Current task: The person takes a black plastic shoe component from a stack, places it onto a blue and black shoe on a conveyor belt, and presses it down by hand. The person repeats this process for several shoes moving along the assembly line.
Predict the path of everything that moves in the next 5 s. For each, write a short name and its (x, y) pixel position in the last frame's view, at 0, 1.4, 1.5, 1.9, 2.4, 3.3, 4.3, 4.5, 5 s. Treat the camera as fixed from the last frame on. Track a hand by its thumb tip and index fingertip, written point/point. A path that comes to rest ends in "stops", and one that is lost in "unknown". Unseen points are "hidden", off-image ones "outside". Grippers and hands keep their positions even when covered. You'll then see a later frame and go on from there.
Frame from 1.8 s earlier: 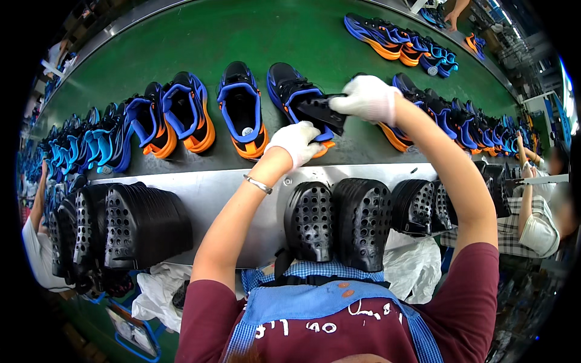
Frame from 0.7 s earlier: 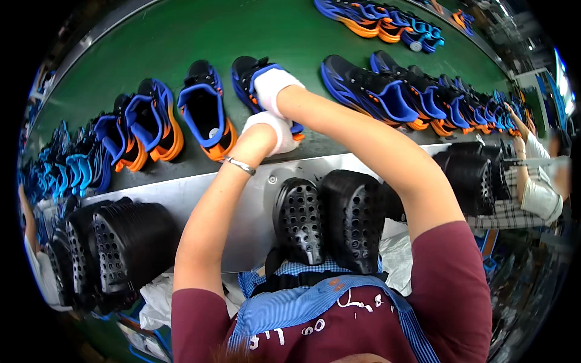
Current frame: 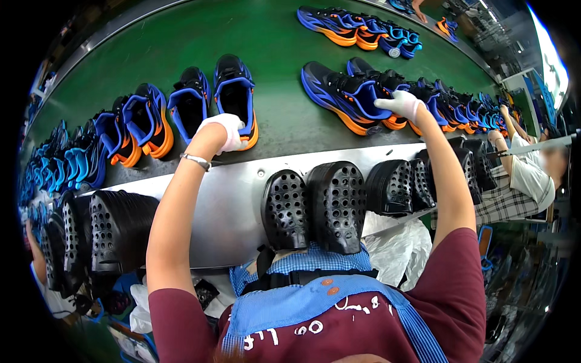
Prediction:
black, blue and orange sneaker: (189, 104) (189, 104) (185, 116) (179, 121) (178, 119) (163, 123) stops
black, blue and orange sneaker: (234, 100) (207, 109) stops
black, blue and orange sneaker: (345, 98) (289, 93) (286, 94) (282, 94) (283, 94) (266, 89) (266, 89) (266, 89) (257, 88)
black, blue and orange sneaker: (377, 82) (331, 89) (326, 91) (322, 91) (327, 95) (311, 89) stops
black perforated plastic shoe insert: (288, 209) (288, 209) (288, 209) (288, 209) (288, 209) (302, 198) (264, 127) (288, 101) hidden
left hand: (247, 144)/(232, 134) (211, 110)/(206, 110) (185, 115)/(180, 117) (184, 135)/(185, 135) (178, 130)/(178, 129) (295, 182)/(279, 162) (242, 95)/(253, 95) (271, 113)/(271, 105) (290, 126)/(279, 120)
right hand: (377, 107)/(390, 101) (310, 97)/(315, 96) (309, 95)/(314, 96) (300, 96)/(310, 97) (301, 95)/(320, 97) (317, 243)/(314, 222) (284, 144)/(293, 125) (309, 114)/(327, 107) (274, 98)/(277, 96)

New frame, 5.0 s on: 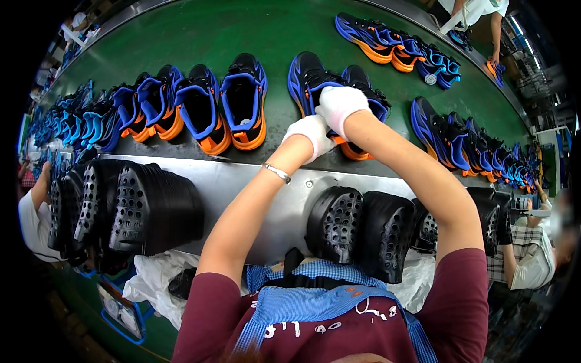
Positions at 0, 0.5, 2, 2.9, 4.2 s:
black, blue and orange sneaker: (313, 93) (305, 86) (307, 94) (296, 96) (297, 96)
black perforated plastic shoe insert: (392, 238) (392, 238) (399, 226) (403, 227) (405, 165)
left hand: (337, 139)/(326, 129) (318, 143)/(309, 133) (303, 105)/(300, 103) (287, 104)/(282, 103) (397, 156)/(403, 145)
right hand: (328, 108)/(330, 105) (299, 85)/(302, 80) (389, 271)/(400, 242) (392, 273)/(404, 242) (425, 232)/(445, 199)

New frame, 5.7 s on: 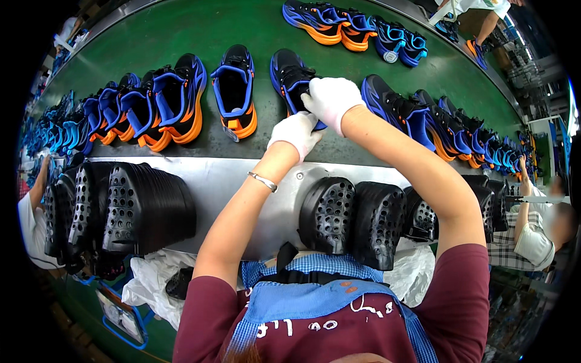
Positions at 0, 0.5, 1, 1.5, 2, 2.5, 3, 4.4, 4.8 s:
black, blue and orange sneaker: (295, 89) (290, 89) (288, 91) (284, 97) (277, 101) (278, 98) (269, 98) hidden (253, 97)
black, blue and orange sneaker: (398, 111) (398, 111) (398, 111) (398, 111) (398, 111) (360, 110) (350, 113) stops
black, blue and orange sneaker: (438, 123) (438, 123) (438, 123) (438, 123) (428, 125) (395, 115) (373, 120) stops
black perforated plastic shoe insert: (332, 214) (332, 214) (332, 214) (332, 214) (332, 214) (332, 214) (347, 208) (323, 162) (323, 149)
left hand: (324, 129)/(313, 124) (317, 135)/(308, 128) (313, 136)/(300, 131) (285, 114)/(283, 113) (288, 100)/(284, 94) (283, 107)/(282, 99) (278, 107)/(276, 103) (312, 125)/(323, 111) (295, 113)/(308, 112)
right hand: (303, 97)/(317, 97) (283, 74)/(290, 89) (292, 98)/(290, 94) (432, 125)/(436, 126) (430, 137)/(438, 133) (382, 118)/(387, 114) (346, 253)/(350, 233) (348, 201)/(355, 168) (345, 177)/(357, 158)

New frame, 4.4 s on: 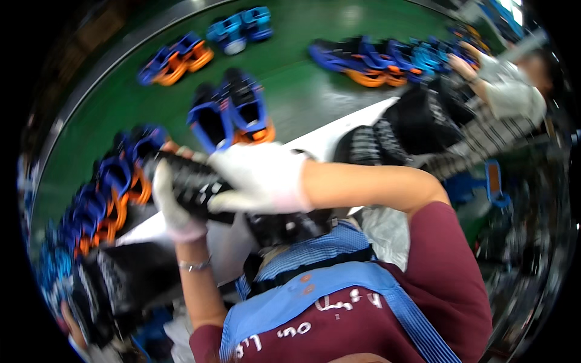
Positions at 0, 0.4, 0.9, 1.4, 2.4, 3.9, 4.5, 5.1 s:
black, blue and orange sneaker: (211, 118) (211, 118) (200, 119) (201, 121) (206, 129) (189, 129) (163, 135) (163, 135)
black, blue and orange sneaker: (248, 107) (248, 107) (248, 107) (248, 107) (248, 107) (248, 107) (248, 107) (229, 118)
black perforated plastic shoe insert: (189, 184) (205, 165) (216, 112) hidden hidden hidden hidden hidden
black perforated plastic shoe insert: (286, 201) (286, 201) (286, 201) (286, 201) (286, 201) (328, 196) (225, 146) (214, 124)
left hand: (160, 165)/(172, 145) (164, 157)/(182, 145) (237, 141)/(228, 139) (244, 148)/(236, 148) (213, 131)/(214, 127) (210, 134)/(200, 109) (211, 153)/(236, 125) (225, 128)/(222, 111)
right hand: (224, 206)/(227, 171) (223, 183)/(229, 159) (220, 114)/(237, 100) (207, 119)/(209, 115) (290, 169)/(289, 157) (353, 239)/(341, 192) (266, 188)/(256, 140) (246, 154)/(264, 134)

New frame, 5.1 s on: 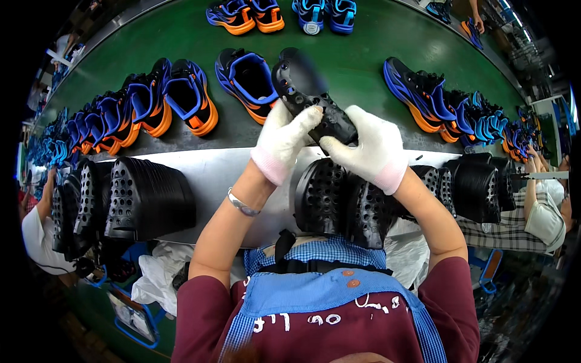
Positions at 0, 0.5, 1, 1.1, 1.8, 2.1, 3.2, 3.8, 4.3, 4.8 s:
black, blue and orange sneaker: (306, 97) (296, 99) (307, 92) (310, 92) (296, 84) (293, 83) (267, 76) (260, 80) (258, 83) (234, 81)
black, blue and orange sneaker: (416, 93) (416, 93) (416, 93) (416, 93) (416, 93) (416, 93) (405, 94) (328, 97) (328, 112) (328, 112)
black, blue and orange sneaker: (447, 111) (447, 111) (447, 111) (447, 111) (447, 111) (447, 111) (442, 117) (367, 108) (354, 104) (354, 104)
black perforated plastic shoe insert: (311, 100) (344, 119) (311, 89) (322, 88) hidden hidden hidden hidden hidden hidden
black perforated plastic shoe insert: (323, 196) (323, 196) (323, 196) (323, 196) (323, 196) (323, 196) (323, 196) (323, 196) (332, 188) (327, 199)
left hand: (318, 108)/(318, 90) (303, 84)/(306, 67) (299, 59)/(296, 50) (302, 60)/(300, 51) (309, 98)/(299, 83) (321, 125)/(305, 116) (269, 108)/(265, 97) (266, 104)/(261, 90) (269, 99)/(266, 65) (310, 136)/(320, 121)
right hand: (324, 142)/(346, 132) (361, 131)/(377, 132) (314, 92)/(343, 89) (324, 90)/(349, 93) (296, 92)/(299, 86) (291, 87)/(297, 88) (436, 107)/(450, 112) (348, 94)/(361, 99) (341, 233)/(344, 202) (355, 241)/(353, 198)

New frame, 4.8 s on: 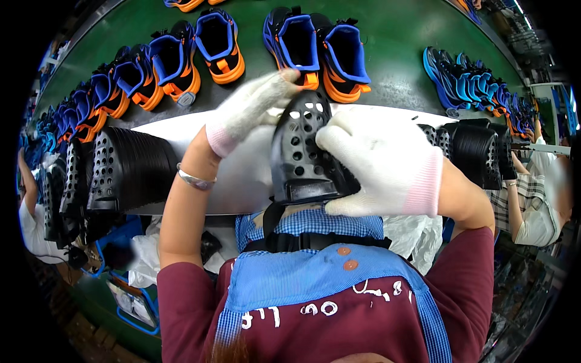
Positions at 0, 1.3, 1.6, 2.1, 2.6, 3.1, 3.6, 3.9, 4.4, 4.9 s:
black, blue and orange sneaker: (292, 45) (279, 39) (275, 41) (273, 43) (277, 46) (289, 42) (271, 31) stops
black, blue and orange sneaker: (342, 58) (342, 58) (342, 58) (342, 58) (342, 58) (342, 58) (342, 58) (342, 58) (342, 58) (312, 46)
black perforated plastic shoe insert: (309, 150) (294, 40) hidden hidden hidden hidden hidden hidden hidden hidden
black perforated plastic shoe insert: (369, 144) (369, 144) (369, 144) (369, 144) (369, 144) (390, 153) (360, 105) (333, 62) (336, 53) (331, 49)
left hand: (286, 81)/(298, 70) (307, 74)/(302, 68) (309, 84)/(299, 78) (309, 84)/(296, 76) (301, 78)/(286, 79) (299, 76)/(301, 46) (307, 55)/(345, 68) (321, 54)/(330, 46) (338, 41)/(343, 57) (323, 83)/(329, 75)
right hand: (340, 192)/(335, 142) (310, 43)/(317, 40) (290, 53)/(291, 48) (289, 46)/(285, 42) (352, 116)/(355, 97) (386, 203)/(396, 161) (380, 168)/(387, 102) (358, 113)/(368, 77) (361, 85)/(373, 83) (341, 49)/(360, 52)

